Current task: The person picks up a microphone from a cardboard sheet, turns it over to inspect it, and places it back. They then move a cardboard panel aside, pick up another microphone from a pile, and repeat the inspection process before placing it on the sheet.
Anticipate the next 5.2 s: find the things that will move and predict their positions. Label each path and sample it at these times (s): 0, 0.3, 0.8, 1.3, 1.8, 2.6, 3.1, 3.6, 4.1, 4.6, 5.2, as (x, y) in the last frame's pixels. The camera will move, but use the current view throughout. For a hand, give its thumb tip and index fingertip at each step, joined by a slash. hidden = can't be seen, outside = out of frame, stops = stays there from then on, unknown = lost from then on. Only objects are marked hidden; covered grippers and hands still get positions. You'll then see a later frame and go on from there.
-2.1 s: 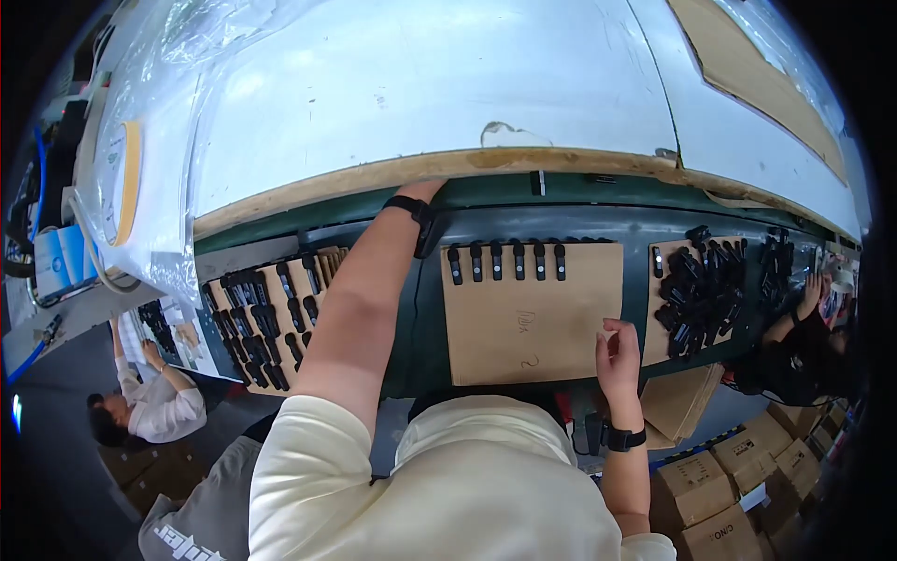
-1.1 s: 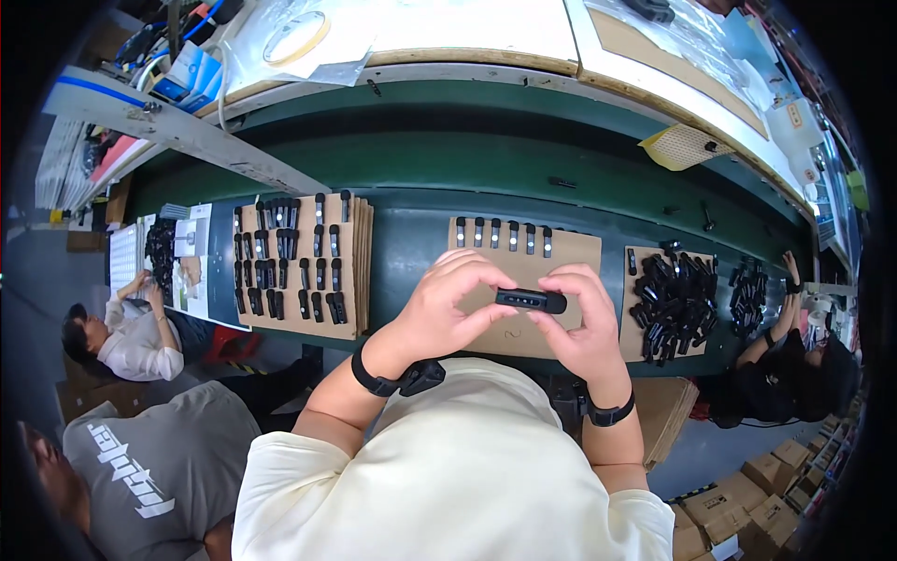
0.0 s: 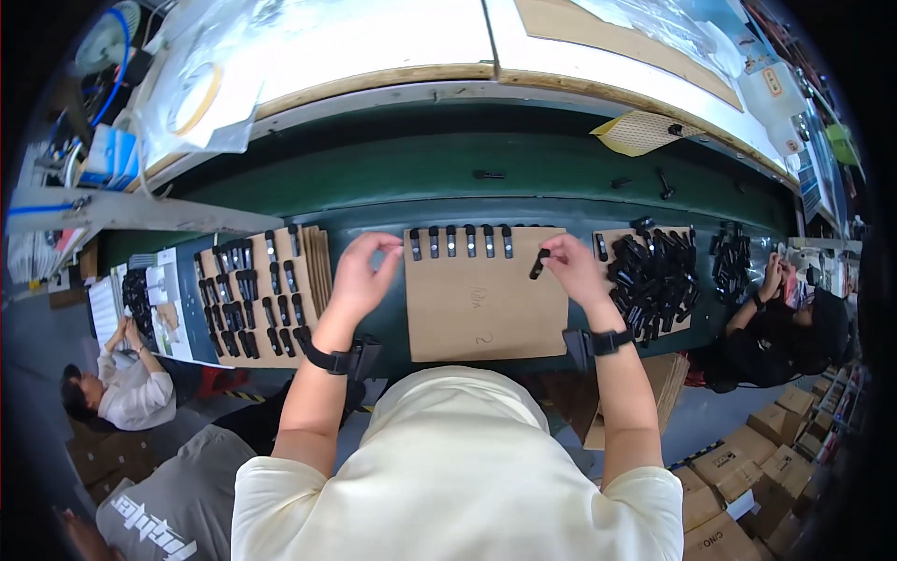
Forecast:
small black microphone: (540, 262) (526, 244) stops
small black microphone: (489, 174) (489, 174) (489, 174) (464, 171) (504, 270) (500, 370) (529, 267) (541, 236) stops
small black microphone: (621, 182) (621, 182) (621, 182) (621, 182) (621, 182) (621, 182) (621, 182) (621, 182) (556, 176) (499, 175) (379, 317)
left hand: (396, 252)/(394, 243) (389, 222)/(387, 218) (453, 183)/(446, 176) (457, 190)/(452, 179) (483, 283)/(484, 263) (477, 324)/(478, 309) (469, 290)/(467, 277) (440, 281)/(438, 274) (456, 275)/(456, 270) (443, 268)/(439, 266) (480, 271)/(478, 262)
right hand: (543, 263)/(545, 249) (530, 242)/(526, 232) (535, 243)/(533, 231) (532, 264)/(532, 243) (496, 292)/(503, 259) (508, 335)/(513, 309) (525, 279)/(530, 270) (538, 248)/(547, 248) (552, 210)/(555, 189) (528, 183)/(524, 168) (495, 277)/(490, 259)

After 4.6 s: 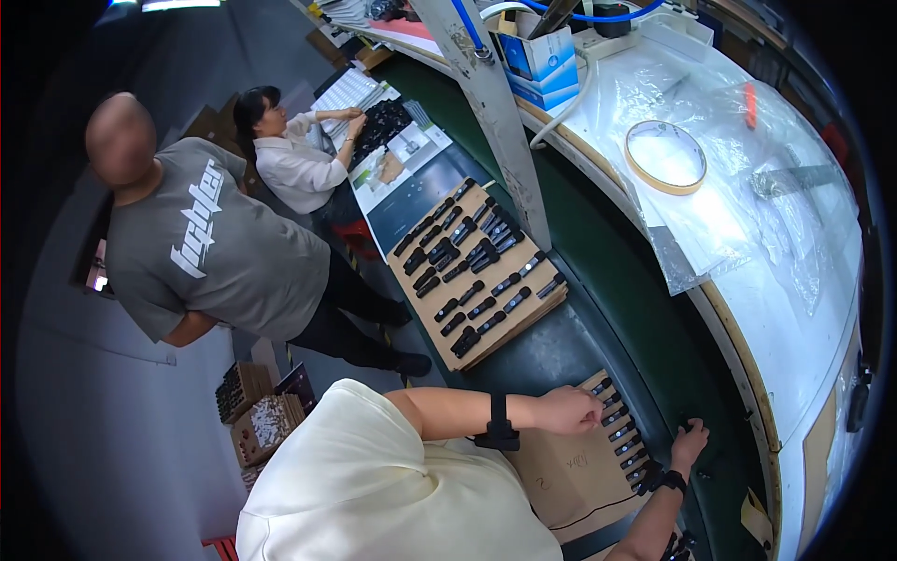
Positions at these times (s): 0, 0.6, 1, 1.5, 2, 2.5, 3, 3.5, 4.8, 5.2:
small black microphone: (687, 426) (597, 485) (559, 542) outside outside (635, 498) (652, 493) hidden (649, 493) (649, 493)
small black microphone: (703, 453) (703, 453) (703, 453) (703, 453) (703, 453) (703, 453) (703, 453) (703, 453) (598, 454) (574, 501)
small black microphone: (693, 467) (693, 467) (693, 467) (693, 467) (693, 467) (693, 467) (693, 467) (693, 467) (619, 496) (583, 548)
left hand: (591, 427)/(591, 422) (613, 474)/(617, 465) (560, 504)/(580, 495) (549, 517)/(569, 516) (560, 507)/(575, 495) (583, 422)/(589, 413) (574, 390)/(575, 384) (588, 388)/(587, 383) (593, 439)/(600, 439) (569, 490)/(582, 484)
right hand: (682, 433)/(693, 421) (609, 482)/(623, 471) (574, 507)/(592, 502) (557, 527)/(579, 526) (566, 519)/(588, 520) (617, 494)/(624, 495) (637, 488)/(642, 494) (663, 449)/(677, 451) (619, 484)/(636, 470) (568, 518)/(588, 505)

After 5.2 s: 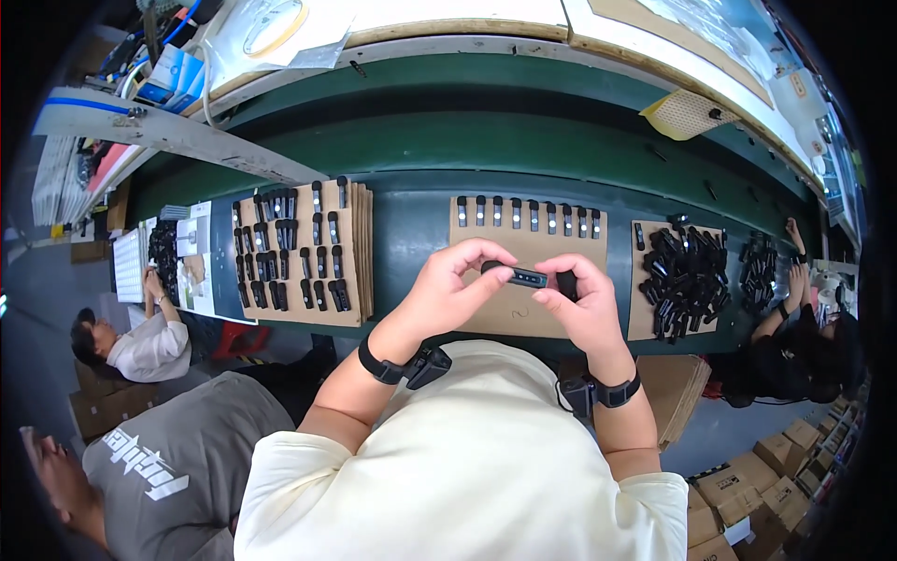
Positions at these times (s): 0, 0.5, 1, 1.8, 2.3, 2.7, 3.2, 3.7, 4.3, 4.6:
small black microphone: (516, 275) (515, 299) (493, 272) (464, 248) stops
small black microphone: (566, 286) (569, 306) (556, 295) (561, 283) (557, 283) (541, 279) (522, 290) (526, 302) (518, 295) (502, 263)
left hand: (505, 276)/(508, 260) (508, 314)/(511, 287) (480, 273)/(480, 256) (461, 241)/(456, 235) (461, 240)/(454, 233) (504, 266)/(504, 251) (512, 303)/(519, 278) (515, 313)/(522, 285) (501, 302)/(517, 286) (452, 258)/(455, 244)
right hand: (538, 293)/(537, 267) (534, 313)/(541, 286) (533, 300)/(535, 273) (559, 289)/(563, 272) (556, 293)/(561, 275) (542, 291)/(546, 269) (533, 305)/(538, 280) (536, 311)/(543, 291) (532, 308)/(532, 279) (505, 276)/(511, 267)

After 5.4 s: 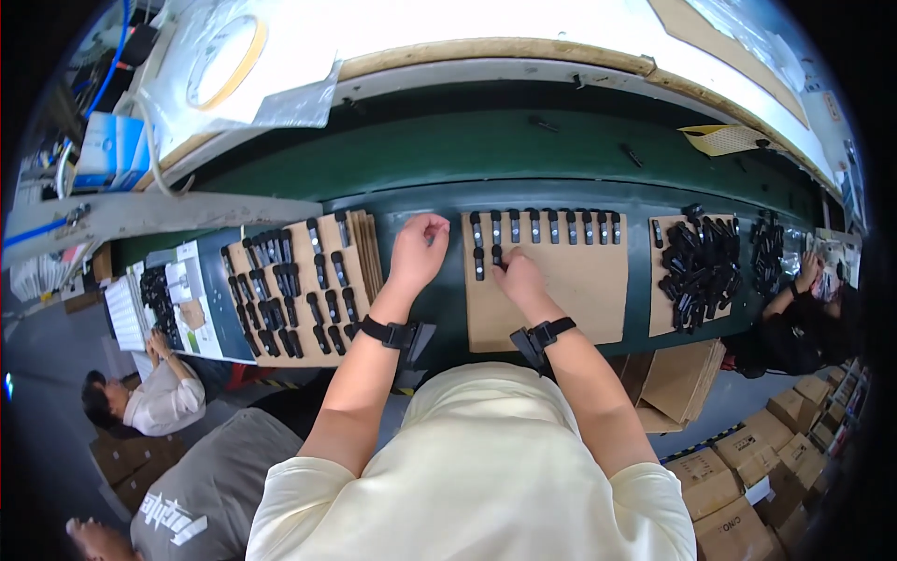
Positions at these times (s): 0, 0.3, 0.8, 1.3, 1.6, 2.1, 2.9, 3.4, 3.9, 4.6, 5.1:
small black microphone: (544, 123) (544, 123) (553, 159) (562, 204) (567, 236) (563, 332) (589, 356) (516, 313) (517, 253) stops
small black microphone: (632, 154) (632, 154) (626, 181) (616, 216) (607, 244) (606, 360) (614, 402) (535, 330) (526, 263) (530, 311) (572, 389)
left hand: (442, 229)/(442, 224) (465, 151)/(462, 148) (475, 188)/(474, 179) (521, 117)/(522, 110) (559, 239)/(561, 223) (562, 342)/(558, 324) (573, 363)/(558, 347) (504, 332)/(496, 321) (467, 285)/(463, 282) (514, 315)/(512, 288) (545, 365)/(552, 342)
right hand: (497, 267)/(508, 265) (572, 226)/(578, 224) (623, 180)/(631, 167) (627, 174)/(624, 167) (592, 243)/(594, 217) (586, 329)/(592, 305) (598, 354)/(602, 340) (521, 326)/(531, 311) (516, 265)/(530, 260) (533, 310)/(531, 283) (565, 364)/(573, 347)

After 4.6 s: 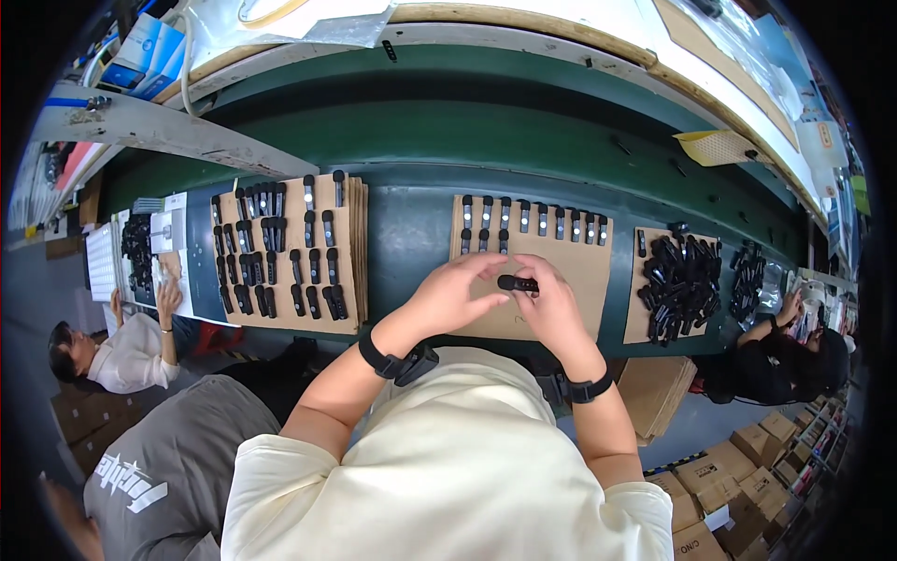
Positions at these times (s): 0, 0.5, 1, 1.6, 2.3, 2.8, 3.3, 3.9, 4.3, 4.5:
small black microphone: (517, 283) (560, 342) (580, 364) (550, 302) (520, 245) stops
small black microphone: (621, 144) (621, 144) (621, 144) (621, 144) (621, 144) (621, 144) (594, 145) (567, 146) (549, 148) (578, 235)
small black microphone: hidden (697, 205) (697, 205) (697, 205) (697, 205) (697, 205) (676, 198) (652, 192) (635, 188) (619, 263)
left hand: (498, 291)/(500, 265) (528, 334)/(539, 308) (544, 353)/(552, 325) (521, 305)/(529, 286) (446, 255)/(444, 246) (482, 193)/(480, 184) (510, 124)/(506, 111) (585, 153)/(584, 145) (561, 173)/(560, 161) (572, 239)/(572, 225)
right hand: (517, 291)/(518, 264) (549, 336)/(559, 317) (563, 346)/(574, 331) (546, 314)/(551, 301) (513, 257)/(525, 254) (544, 245)/(555, 243) (626, 175)/(636, 160) (635, 170)/(637, 162) (638, 207)/(634, 191) (599, 247)/(600, 229)

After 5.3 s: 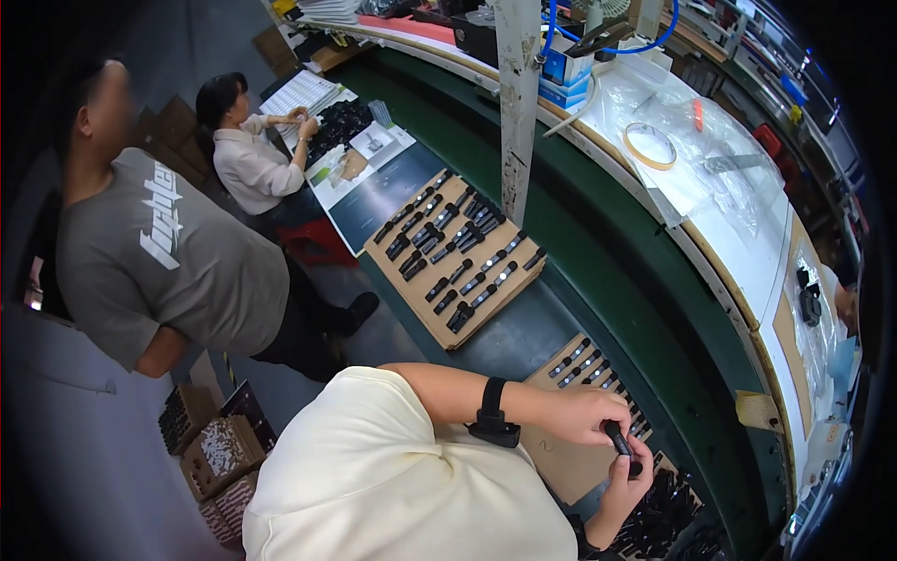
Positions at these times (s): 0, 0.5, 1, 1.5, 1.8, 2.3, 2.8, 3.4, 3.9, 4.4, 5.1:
small black microphone: (618, 438) (612, 447) (582, 421) (594, 411) stops
small black microphone: (635, 468) (617, 471) (578, 436) (587, 421) (591, 425) (612, 433) (605, 447) (585, 443) (595, 431) (596, 428) (585, 439)
left hand: (607, 447)/(615, 435) (595, 434)/(597, 430) (571, 423)/(577, 414) (548, 390)/(548, 383) (558, 397)/(559, 391) (597, 433)/(614, 420) (589, 444)/(613, 437) (579, 446)/(595, 436) (561, 394)/(567, 385) (576, 374)/(580, 366) (620, 335)/(619, 325)
right hand: (617, 456)/(626, 447) (596, 453)/(613, 444) (567, 435)/(577, 433) (580, 419)/(587, 424) (585, 428)/(596, 424) (603, 441)/(625, 428) (599, 456)/(621, 446) (581, 457)/(594, 446) (589, 435)/(594, 438) (592, 431)/(598, 437) (662, 408)/(671, 403)

